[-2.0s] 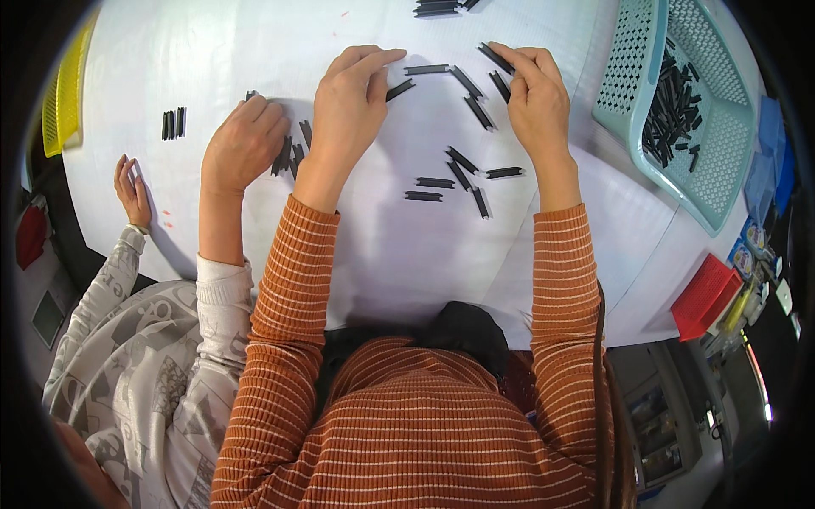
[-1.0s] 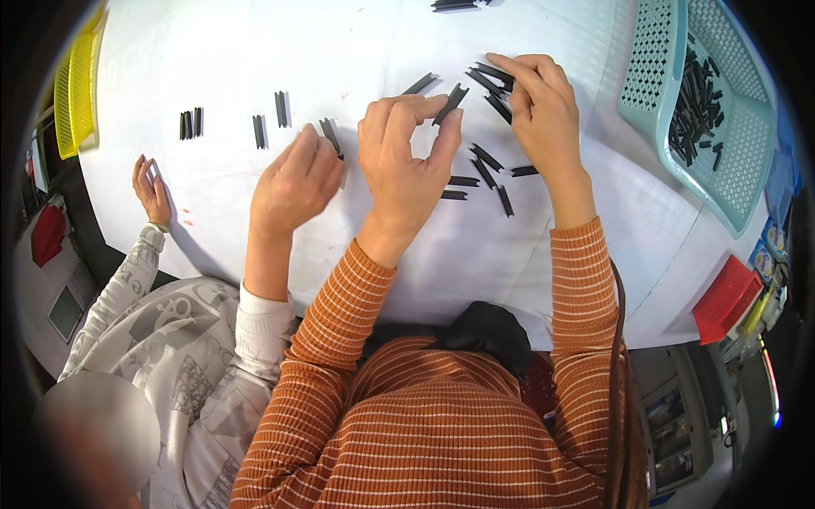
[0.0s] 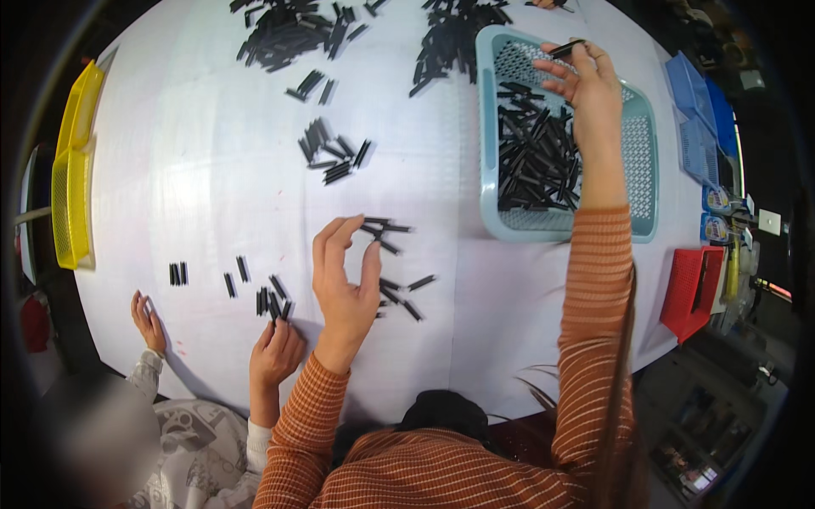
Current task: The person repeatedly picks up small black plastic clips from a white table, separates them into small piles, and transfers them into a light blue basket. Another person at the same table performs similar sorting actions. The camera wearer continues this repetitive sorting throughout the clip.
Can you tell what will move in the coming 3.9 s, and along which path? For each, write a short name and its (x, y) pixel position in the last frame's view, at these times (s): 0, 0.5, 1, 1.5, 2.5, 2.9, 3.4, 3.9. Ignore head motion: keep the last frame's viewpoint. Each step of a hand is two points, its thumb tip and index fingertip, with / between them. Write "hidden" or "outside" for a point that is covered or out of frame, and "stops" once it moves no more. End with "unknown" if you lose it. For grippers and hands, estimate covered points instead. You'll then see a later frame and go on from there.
bunch of black plastic clips: hidden hidden hidden hidden (394, 264) (388, 263) (422, 267) hidden
left hand: (371, 246)/(361, 218) (348, 239)/(344, 215) (306, 268)/(305, 251) (328, 238)/(338, 220) (378, 290)/(370, 249) (385, 283)/(366, 247) (419, 285)/(415, 244) (448, 294)/(457, 267)
right hand: (573, 50)/(563, 45) (571, 47)/(573, 52) (589, 95)/(583, 75) (414, 224)/(387, 201) (409, 299)/(413, 240) (400, 282)/(401, 250) (428, 280)/(428, 249) (484, 239)/(494, 211)

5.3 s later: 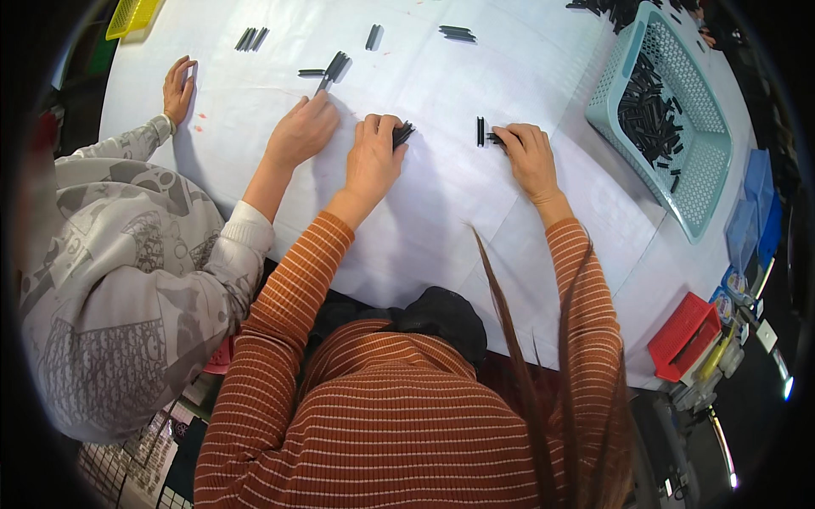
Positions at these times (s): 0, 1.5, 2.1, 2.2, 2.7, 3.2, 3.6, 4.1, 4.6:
light blue plastic basket: (662, 117) (662, 117) (662, 117) (662, 117) (662, 117) (662, 117) (662, 117) (662, 117) (684, 150)
bunch of black plastic clips: (401, 134) (570, 110) hidden hidden hidden hidden hidden hidden hidden
pile of black plastic clips: hidden hidden outside outside (610, 2) (618, 18) (613, 12) outside (521, 24)
left hand: (402, 149)/(399, 120) (564, 122)/(567, 100) (490, 76)/(506, 56) (486, 78)/(500, 59) (482, 85)/(493, 65) (478, 85)/(489, 64) (478, 81)/(488, 62) (480, 77)/(490, 57) (478, 73)/(488, 55)
right hand: (504, 140)/(498, 128) (570, 125)/(575, 114) (576, 25)/(589, 1) (543, 2)/outside outside/(651, 5) (655, 17)/(679, 42) (641, 9)/(652, 30) outside (622, 128)/(644, 127)

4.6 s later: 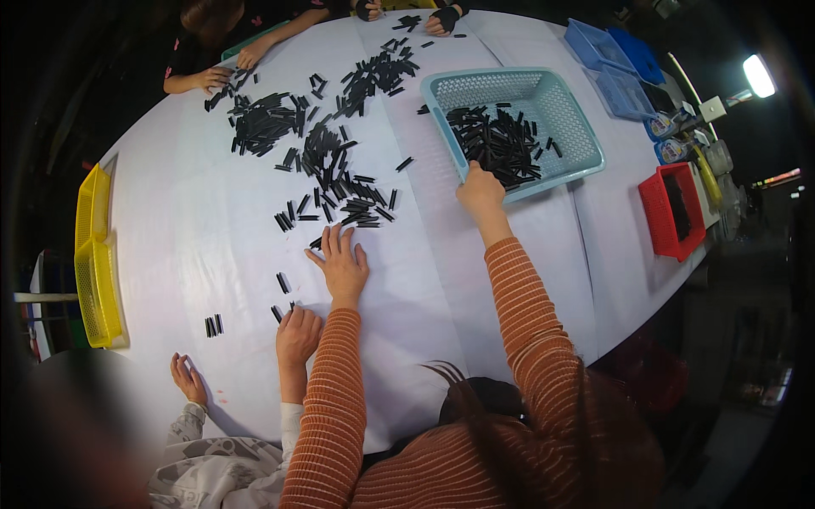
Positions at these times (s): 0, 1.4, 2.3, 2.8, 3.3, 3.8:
light blue plastic basket: (513, 131) (518, 130) (525, 143) stops
pile of black plastic clips: (346, 188) (346, 188) (341, 251) (359, 287) stops
black plastic clip: hidden hidden hidden (391, 235) (434, 307) (435, 310)
black plastic clip: hidden hidden hidden (383, 224) (383, 224) (424, 274)
left hand: (353, 249)/(348, 231) (348, 252)/(340, 233) (328, 239)/(327, 240) (358, 313)/(361, 309) (342, 263)/(340, 255) (370, 265)/(362, 263)
right hand: (458, 185)/(470, 164) (466, 161)/(470, 145) (343, 262)/(337, 248) (403, 234)/(396, 227) (435, 308)/(438, 301) (423, 281)/(428, 276)

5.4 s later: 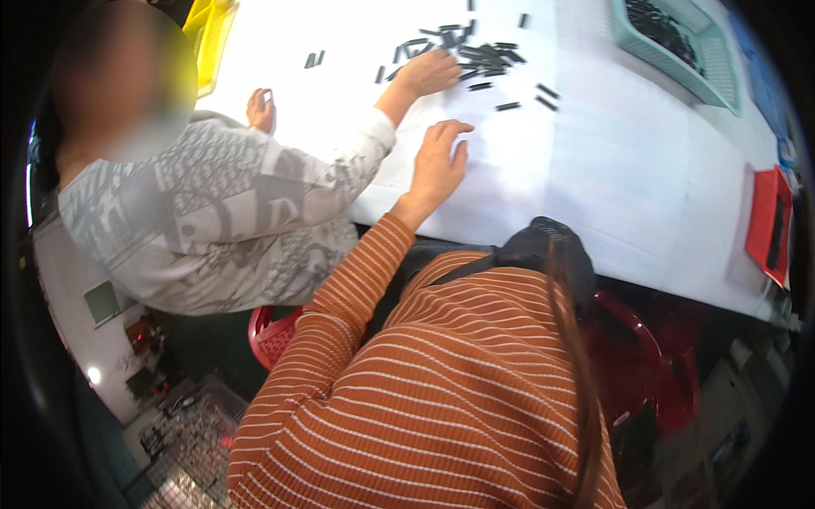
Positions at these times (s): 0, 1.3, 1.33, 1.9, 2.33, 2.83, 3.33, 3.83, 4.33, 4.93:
black plastic clip: (523, 20) (531, 33) (531, 36) (560, 102) stops
black plastic clip: hidden (517, 56) (516, 56) (525, 93) (521, 96) (507, 92) (488, 85) stops
black plastic clip: (508, 106) (508, 106) (508, 106) (508, 106) (513, 133) (508, 147) stops
black plastic clip: hidden hidden hidden hidden (482, 104) (488, 116) (482, 122) (466, 119) stops
black plastic clip: hidden hidden hidden hidden (464, 106) (464, 106) (464, 106) (458, 114) (447, 99) (446, 88)
black plastic clip: hidden hidden hidden hidden (496, 93) (496, 93) (497, 91) hidden hidden (476, 69)
left hand: (462, 146)/(468, 132) (511, 60)/(509, 54) (511, 60)/(509, 54) (519, 104)/(521, 98) (469, 99)/(469, 94) (481, 113)/(482, 101) (473, 118)/(471, 107) (446, 105)/(445, 95) (435, 97)/(433, 89) (432, 89)/(445, 76)

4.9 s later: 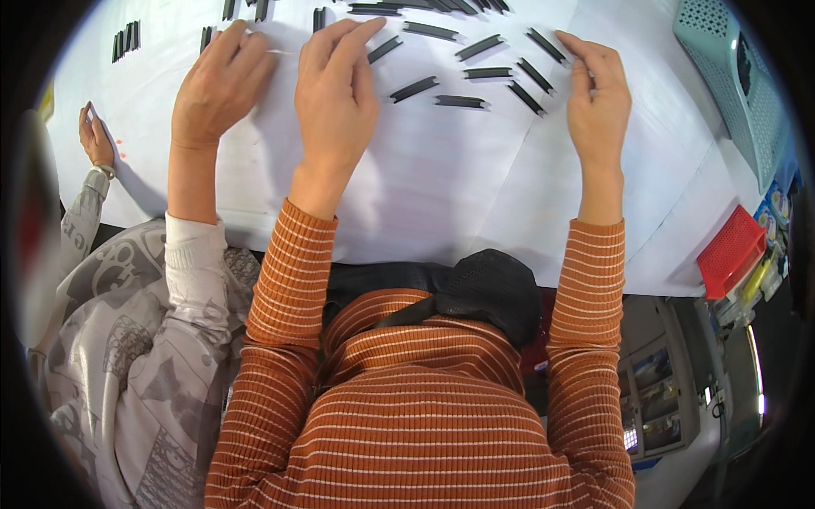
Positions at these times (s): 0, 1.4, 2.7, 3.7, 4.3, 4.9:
bunch of black plastic clips: hidden (544, 67) (538, 123) hidden hidden hidden
bunch of black plastic clips: hidden (424, 65) (445, 54) hidden hidden hidden
black plastic clip: hidden hidden hidden hidden (503, 65) (485, 63)
left hand: (354, 50)/(383, 23) (397, 94)/(396, 66) (453, 65)/(432, 41) unknown
right hand: (580, 66)/(560, 38) (520, 79)/(544, 53) (505, 112)/(495, 111) unknown

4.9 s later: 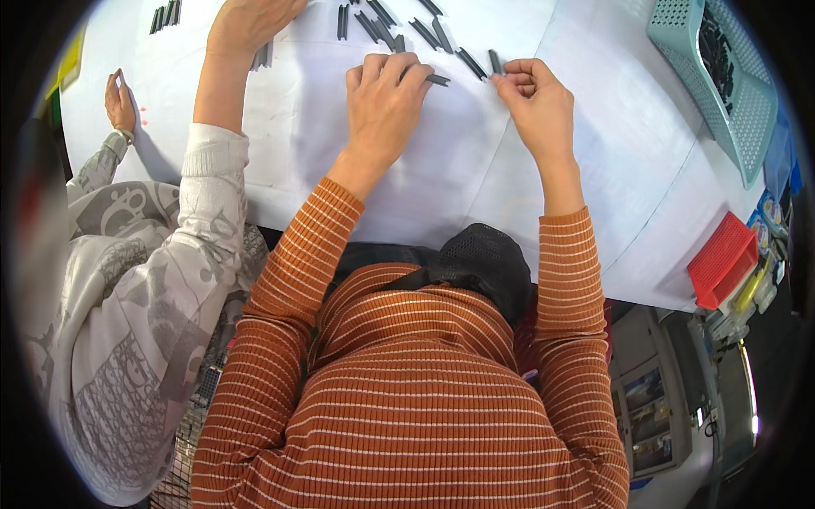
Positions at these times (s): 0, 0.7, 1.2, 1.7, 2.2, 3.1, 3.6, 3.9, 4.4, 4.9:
black plastic clip: hidden hidden hidden (409, 33) (435, 40) (415, 50) (415, 50) (415, 50) hidden hidden
black plastic clip: hidden hidden hidden hidden hidden (433, 26) (440, 24) (444, 23) (451, 22) (451, 22)
black plastic clip: hidden hidden hidden hidden hidden hidden hidden hidden (370, 43) (395, 49)
left hand: (424, 83)/(429, 69) (423, 63)/(415, 49) (413, 55)/(411, 41) (408, 36)/(399, 10) (422, 46)/(420, 36) (371, 93)/(371, 82) (379, 97)/(373, 80) (364, 89)/(357, 73) (363, 41)/(369, 31) (382, 46)/(383, 38)
right hand: (495, 79)/(505, 72) (471, 72)/(478, 69) (445, 42)/(456, 34) (474, 18)/(482, 14) (448, 6)/(452, 2) (447, 35)/(446, 28) (393, 45)/(399, 36) (435, 9)/(445, 3) (388, 53)/(391, 47) (401, 51)/(403, 46)

